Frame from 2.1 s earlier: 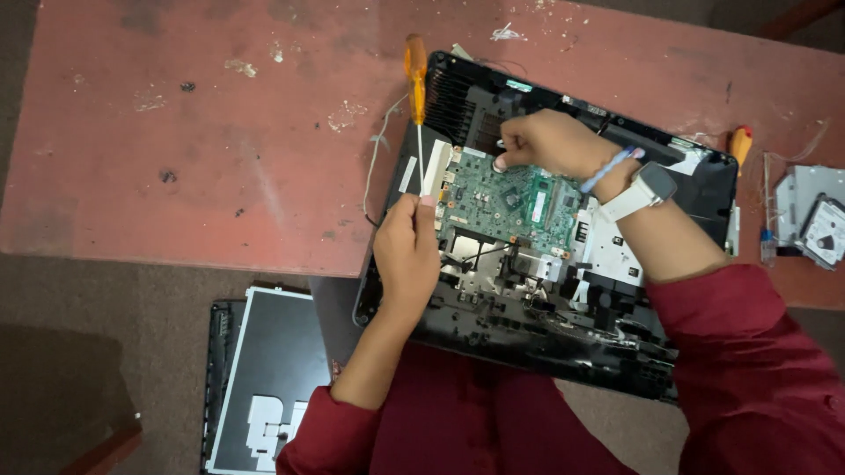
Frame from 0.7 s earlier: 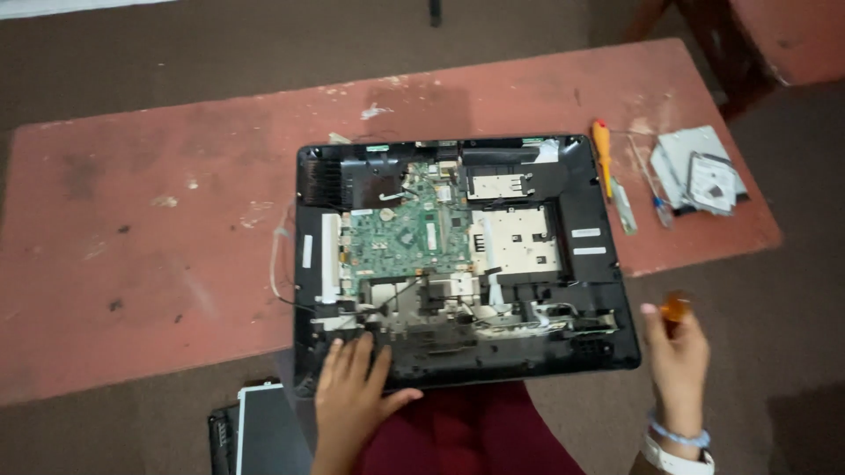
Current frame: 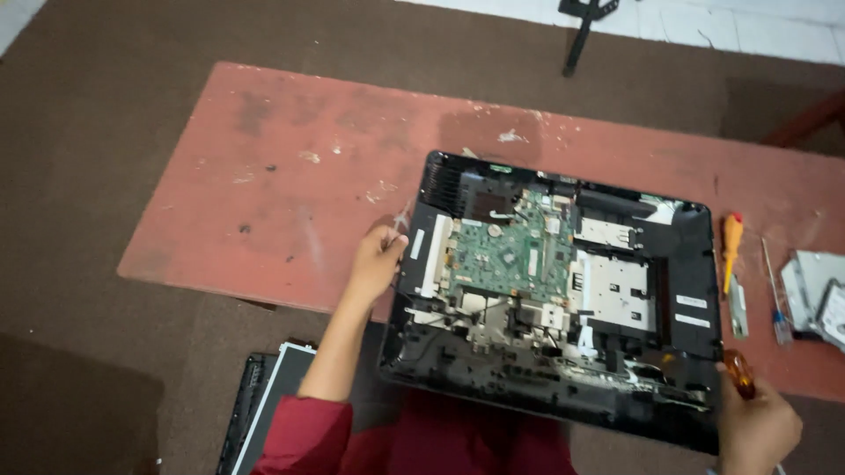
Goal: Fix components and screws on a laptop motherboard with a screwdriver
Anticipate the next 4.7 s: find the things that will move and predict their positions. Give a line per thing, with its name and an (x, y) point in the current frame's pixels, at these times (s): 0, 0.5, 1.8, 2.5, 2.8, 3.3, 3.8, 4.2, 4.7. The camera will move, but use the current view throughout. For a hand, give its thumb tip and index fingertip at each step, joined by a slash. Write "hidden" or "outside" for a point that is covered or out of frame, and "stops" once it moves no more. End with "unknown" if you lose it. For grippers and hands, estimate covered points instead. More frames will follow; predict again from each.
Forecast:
long screwdriver with translucent orange handle: (743, 383) (738, 391) (736, 381) (758, 338) (797, 411) (562, 401) (622, 422) (620, 415) (621, 414)
open black computer chassis with motherboard: (557, 297) (551, 306) (540, 296) (549, 290) (570, 291) (563, 292) stops
gray display cable with connector: (397, 227) (459, 125) (446, 184) (425, 206) stops
narrow silver-green circuit board: (738, 307) (738, 307) (738, 307) (769, 311) (754, 355) (531, 353) (532, 340) (544, 341) (542, 340)
left hand: (403, 238)/(403, 245) (459, 140)/(453, 154) (455, 210)/(443, 193) (524, 387)/(510, 361) (493, 373)/(489, 362) (515, 368)/(520, 353) (498, 347)/(508, 338) (510, 355)/(516, 341) (505, 352)/(514, 339)
right hand: (723, 370)/(743, 390) (718, 375)/(738, 371) (717, 373)/(715, 372) (746, 336)/(764, 334) (746, 384)/(753, 383) (546, 394)/(545, 357) (606, 414)/(613, 397) (603, 407)/(612, 399) (606, 406)/(613, 397)

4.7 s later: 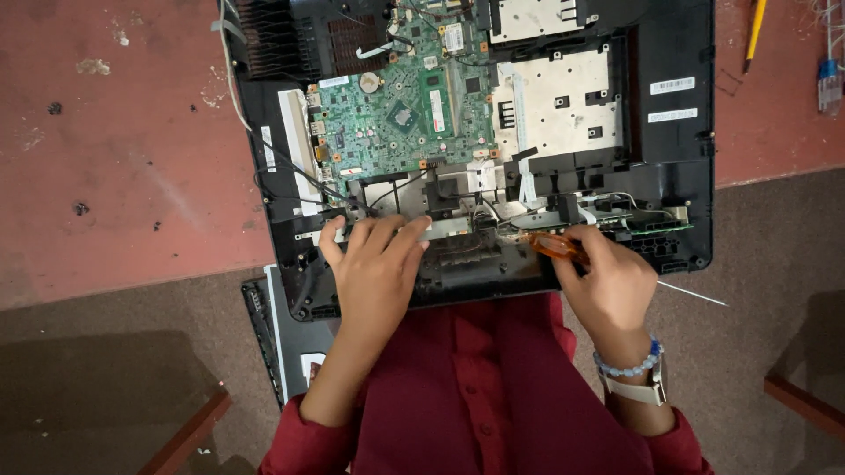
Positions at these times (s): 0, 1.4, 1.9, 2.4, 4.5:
long screwdriver with translucent orange handle: (578, 253) (484, 277) (500, 276) (607, 254) (291, 310)
narrow silver-green circuit board: (442, 228) (431, 231) (435, 234) (418, 233) (418, 233)
left hand: (422, 239)/(425, 222) (422, 237)/(418, 226) (424, 241)/(421, 231) (279, 295)/(263, 281) (373, 300)/(307, 269)
right hand: (562, 248)/(568, 238) (488, 282)/(468, 237) (495, 287)/(474, 233) (620, 279)/(625, 213) (291, 318)/(277, 299)

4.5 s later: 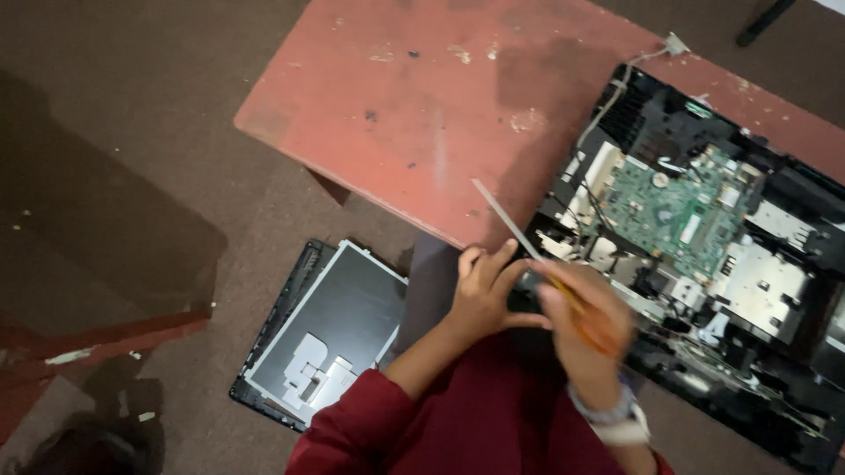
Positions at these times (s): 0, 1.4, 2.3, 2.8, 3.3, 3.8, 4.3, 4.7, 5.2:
long screwdriver with translucent orange handle: (554, 281) (532, 251) (546, 250) (609, 283) (648, 326) (713, 396) (726, 401) (727, 396) (736, 396)
tiny screw: hidden (440, 167) (446, 170) (476, 190) (513, 215) (522, 277) (532, 272) (536, 272) (544, 275)
left hand: (550, 322)/(523, 263) (476, 228)/(456, 212) (444, 174)/(437, 176) (449, 195)/(461, 179) (498, 213)/(508, 220) (510, 246)/(513, 254) (518, 265)/(523, 274) (519, 264)/(525, 274) (533, 267)/(530, 281)
right hand: (548, 287)/(549, 267) (514, 244)/(513, 229) (533, 241)/(529, 225) (621, 281)/(602, 266) (656, 325)/(633, 305) (783, 432)/(714, 369) (809, 450)/(718, 378) (807, 442)/(724, 376) (804, 430)/(731, 371)

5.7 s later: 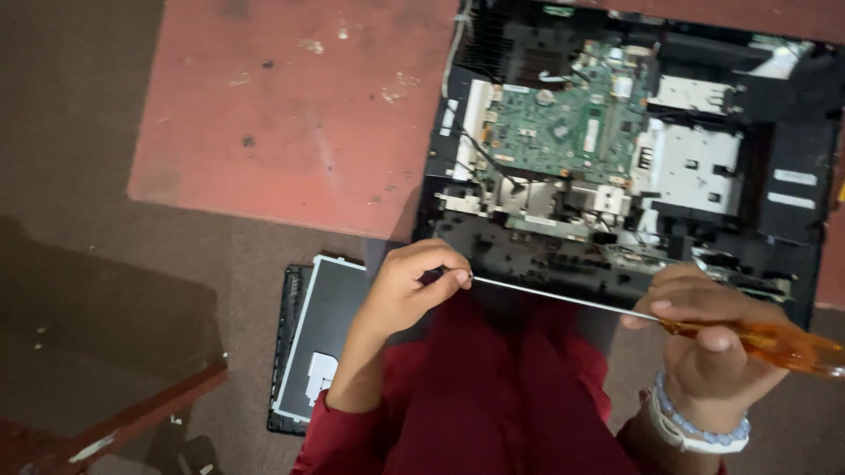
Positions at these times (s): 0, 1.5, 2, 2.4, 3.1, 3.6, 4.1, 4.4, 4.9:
long screwdriver with translucent orange handle: (673, 326) (670, 180) (667, 178) (662, 180) (662, 203) (648, 212) (687, 225) (677, 240) (800, 319)
left hand: (465, 271)/(466, 284) (608, 217)/(617, 217) (609, 218)/(617, 219) (618, 216)/(623, 211) (618, 223)/(624, 216) (606, 223)/(603, 224) (320, 184)/(311, 171) (329, 172)/(321, 165) (383, 193)/(400, 203)
right hand: (707, 326)/(654, 298) (643, 198)/(637, 197) (641, 194)/(637, 193) (635, 200)/(637, 192) (627, 206)/(639, 198) (624, 217)/(630, 209) (644, 207)/(647, 214) (641, 216)/(643, 223) (771, 301)/(753, 290)

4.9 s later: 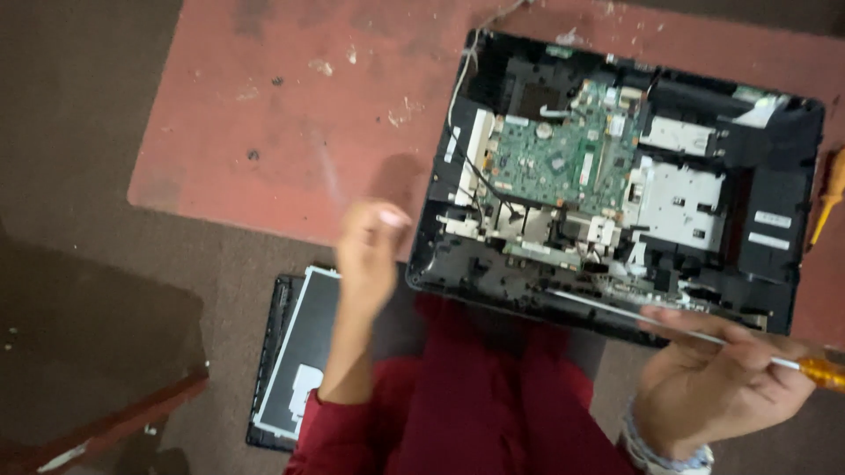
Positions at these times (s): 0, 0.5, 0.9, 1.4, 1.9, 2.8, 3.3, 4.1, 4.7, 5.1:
long screwdriver with translucent orange handle: (779, 362) (742, 415) (734, 404) (725, 402) (709, 331) (561, 213) (554, 212) (551, 219) (539, 219) (536, 222)
tiny screw: (400, 219) (509, 289) (511, 289) (511, 286) (519, 289) hidden hidden hidden hidden hidden
left hand: (386, 215)/(401, 224) (496, 269)/(502, 288) (502, 277)/(507, 292) (503, 274)/(506, 291) (513, 283)/(521, 285) (523, 243)/(524, 241) (516, 241)/(521, 242) (517, 247)/(520, 242) (518, 243)/(517, 240) (522, 243)/(522, 245)
right hand: (754, 343)/(736, 331) (710, 401)/(710, 371) (697, 388)/(698, 366) (681, 382)/(687, 360) (646, 309)/(630, 292) (543, 218)/(548, 227) (537, 218)/(543, 223) (533, 230)/(538, 228) (530, 230)/(528, 219) (530, 234)/(535, 221)

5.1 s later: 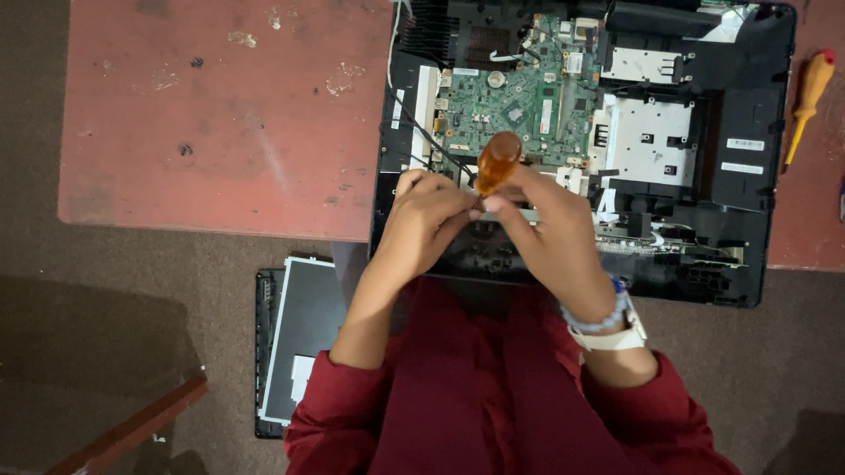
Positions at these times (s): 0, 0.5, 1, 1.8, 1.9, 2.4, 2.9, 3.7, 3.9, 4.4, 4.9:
long screwdriver with translucent orange handle: (487, 183) (505, 197) outside (779, 182) stops
gray display cable with connector: (389, 61) (389, 61) (389, 61) (394, 56) (396, 58) (393, 103) (384, 113) (387, 112) (385, 113) (387, 114) (372, 108)
left hand: (480, 207)/(480, 209) (482, 210)/(482, 208) (459, 172)/(465, 137) (470, 160)/(464, 157) (469, 151)/(464, 149) (453, 148)/(455, 159) (461, 155)/(459, 162) (463, 157)/(457, 163) (459, 157)/(455, 161) (457, 149)/(458, 158) (460, 152)/(456, 127)
right hand: (482, 198)/(486, 183) (479, 202)/(499, 207) outside/(814, 265) (711, 197)/(728, 181) (622, 206)/(635, 184) (486, 230)/(493, 188) (487, 236)/(498, 190) (490, 232)/(501, 189) (489, 232)/(499, 187) stops

